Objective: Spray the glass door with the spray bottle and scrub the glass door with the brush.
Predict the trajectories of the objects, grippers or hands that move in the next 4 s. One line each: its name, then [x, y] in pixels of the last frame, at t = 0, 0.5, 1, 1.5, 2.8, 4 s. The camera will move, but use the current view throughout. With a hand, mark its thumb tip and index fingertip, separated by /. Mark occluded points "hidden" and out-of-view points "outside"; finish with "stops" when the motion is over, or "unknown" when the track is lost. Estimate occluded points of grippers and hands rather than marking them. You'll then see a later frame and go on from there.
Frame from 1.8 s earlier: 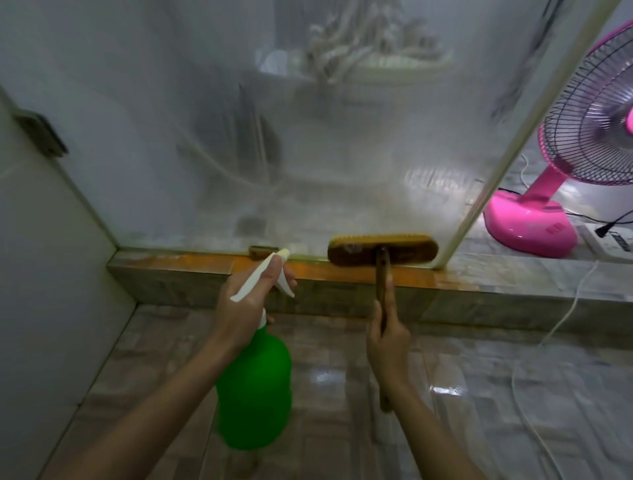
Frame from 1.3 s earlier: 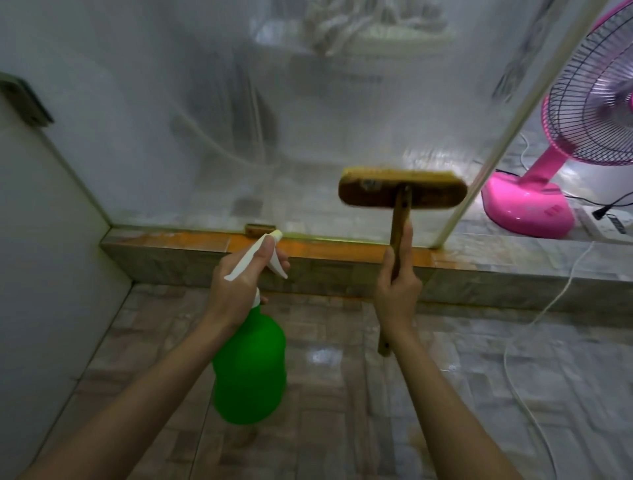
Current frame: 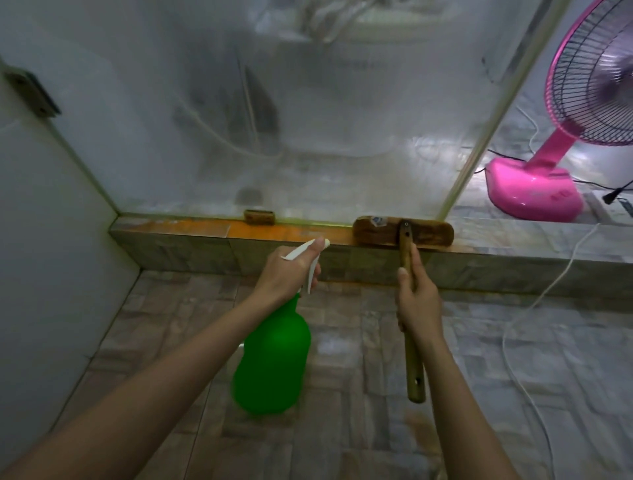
green spray bottle with white trigger: [275, 346] [252, 339] [224, 347] [176, 353] [80, 367] [81, 368]
wooden long-handled scrub brush: [405, 246] [351, 243] [335, 241] [273, 238] [155, 233] [108, 196]
left hand: [321, 234]/[319, 273] [272, 227]/[283, 253] [236, 234]/[253, 255] [181, 239]/[201, 250] [58, 257]/[85, 263] [53, 261]/[87, 271]
right hand: [400, 266]/[410, 238] [340, 263]/[356, 233] [326, 264]/[340, 232] [268, 254]/[279, 223] [147, 252]/[158, 219] [150, 225]/[99, 191]

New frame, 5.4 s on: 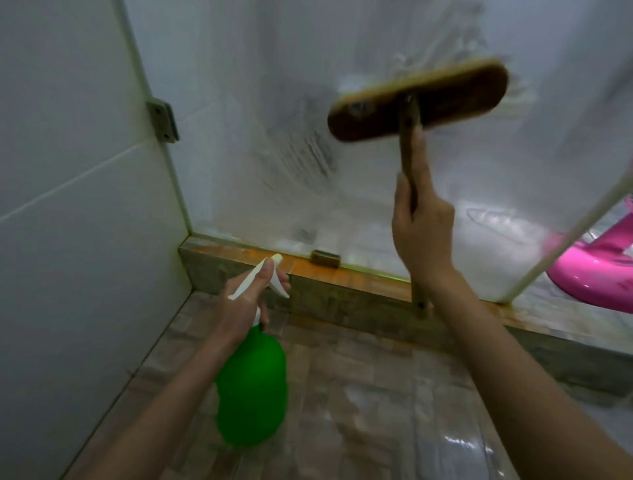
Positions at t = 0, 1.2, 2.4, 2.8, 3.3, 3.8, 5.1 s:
green spray bottle with white trigger: [252, 374] [274, 387] [262, 292] [311, 200] [357, 205] [414, 119] hidden
wooden long-handled scrub brush: [412, 121] [477, 294] [475, 80] [557, 71] outside outside outside
left hand: [265, 260]/[284, 283] [296, 273]/[311, 291] [288, 116]/[304, 167] outside outside outside unknown
right hand: [406, 178]/[428, 137] [463, 324]/[486, 298] [450, 138]/[488, 85] [515, 134]/[571, 77] outside outside outside

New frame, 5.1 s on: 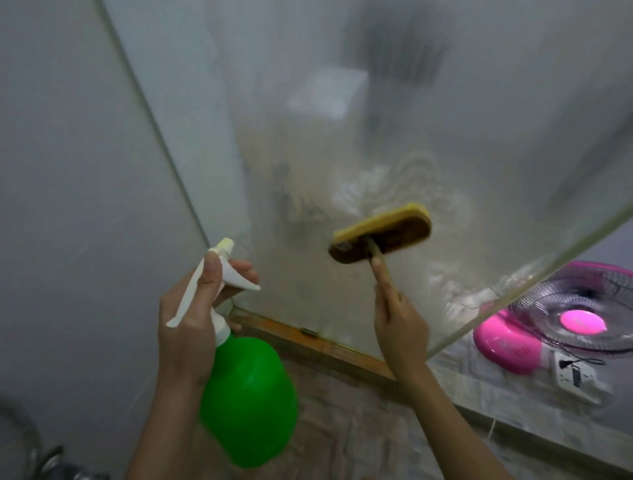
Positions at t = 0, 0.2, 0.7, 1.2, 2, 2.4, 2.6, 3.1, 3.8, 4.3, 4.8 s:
green spray bottle with white trigger: [247, 381] [208, 383] [84, 380] outside [67, 382] [412, 356] hidden hidden hidden hidden hidden
wooden long-handled scrub brush: [378, 244] [314, 188] [274, 135] [213, 55] [432, 161] outside outside outside hidden hidden hidden
left hand: [205, 252]/[251, 269] [164, 227]/[217, 242] [26, 159]/[112, 174] outside outside/[188, 23] unknown
right hand: [378, 289]/[384, 257] [323, 240]/[314, 200] [291, 192]/[278, 143] [242, 123]/[212, 58] [440, 225]/[443, 165] [538, 99]/[551, 22] outside outside unknown

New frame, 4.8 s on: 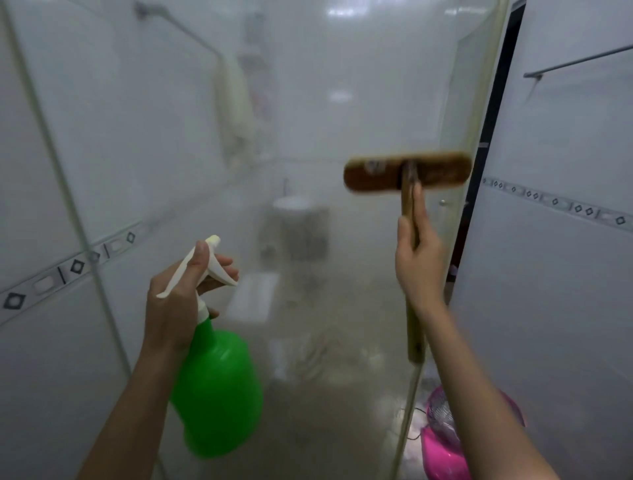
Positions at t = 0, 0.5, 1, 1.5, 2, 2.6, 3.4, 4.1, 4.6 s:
green spray bottle with white trigger: [216, 374] [158, 394] [92, 443] outside outside outside outside outside outside
wooden long-handled scrub brush: [409, 188] [316, 222] [213, 249] [218, 303] [285, 301] [374, 342] [312, 409] [240, 395] [262, 403]
left hand: [198, 241]/[228, 260] [120, 262]/[160, 277] [57, 296]/[105, 311] [98, 352]/[137, 362] [180, 361]/[206, 373] [247, 382]/[269, 390] [162, 453]/[188, 459] [172, 450]/[194, 462] outside
right hand: [403, 223]/[420, 188] [318, 260]/[321, 222] [228, 284]/[220, 249] [231, 338]/[219, 307] [300, 337]/[293, 307] [380, 379]/[386, 349] [327, 442]/[315, 411] [263, 424]/[251, 397] [276, 434]/[269, 402]

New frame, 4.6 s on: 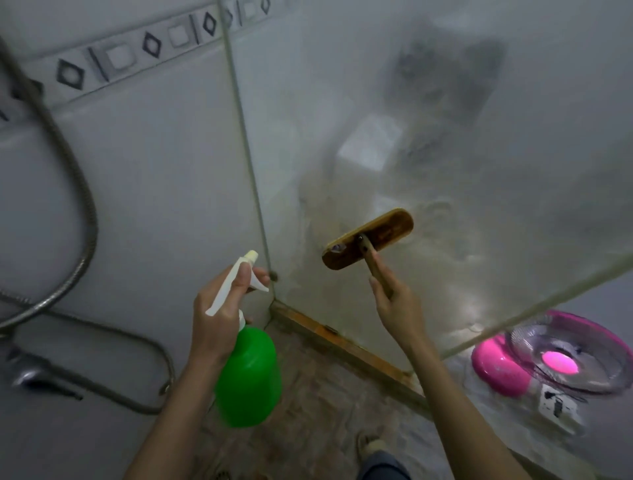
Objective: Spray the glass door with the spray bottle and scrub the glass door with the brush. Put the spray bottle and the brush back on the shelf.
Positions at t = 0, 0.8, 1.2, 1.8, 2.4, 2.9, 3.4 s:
green spray bottle with white trigger: [247, 362] outside hidden hidden hidden hidden hidden
wooden long-handled scrub brush: [368, 248] outside outside hidden outside outside outside
left hand: [241, 266]/[266, 274] outside unknown
right hand: [373, 280]/[375, 250] outside outside unknown

